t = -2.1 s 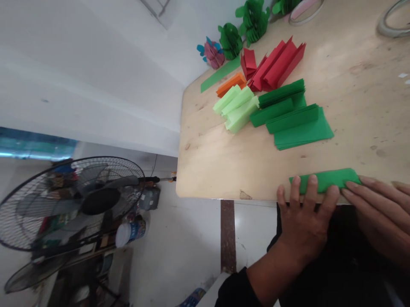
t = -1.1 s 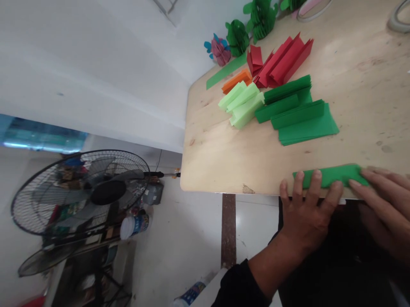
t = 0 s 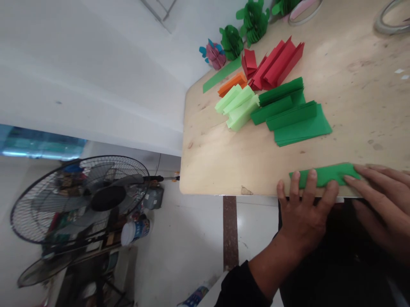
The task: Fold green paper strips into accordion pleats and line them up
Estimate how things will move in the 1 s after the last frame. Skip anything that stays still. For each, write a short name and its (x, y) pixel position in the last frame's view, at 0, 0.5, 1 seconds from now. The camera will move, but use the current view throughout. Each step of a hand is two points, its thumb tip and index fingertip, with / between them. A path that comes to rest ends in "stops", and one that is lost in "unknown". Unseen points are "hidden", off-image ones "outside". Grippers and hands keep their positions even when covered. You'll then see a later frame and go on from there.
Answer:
right hand: (355, 199)/(353, 176) (358, 202)/(352, 183) (363, 207)/(357, 188)

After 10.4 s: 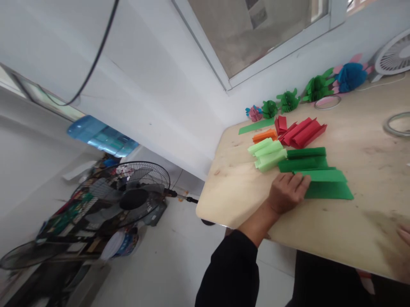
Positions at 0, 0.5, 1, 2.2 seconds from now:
green paper strip: (318, 176) (311, 161) (318, 165) (318, 165)
left hand: (303, 185)/(308, 179) (302, 169)/(301, 168) (312, 187)/(311, 183) (317, 197)/(315, 187)

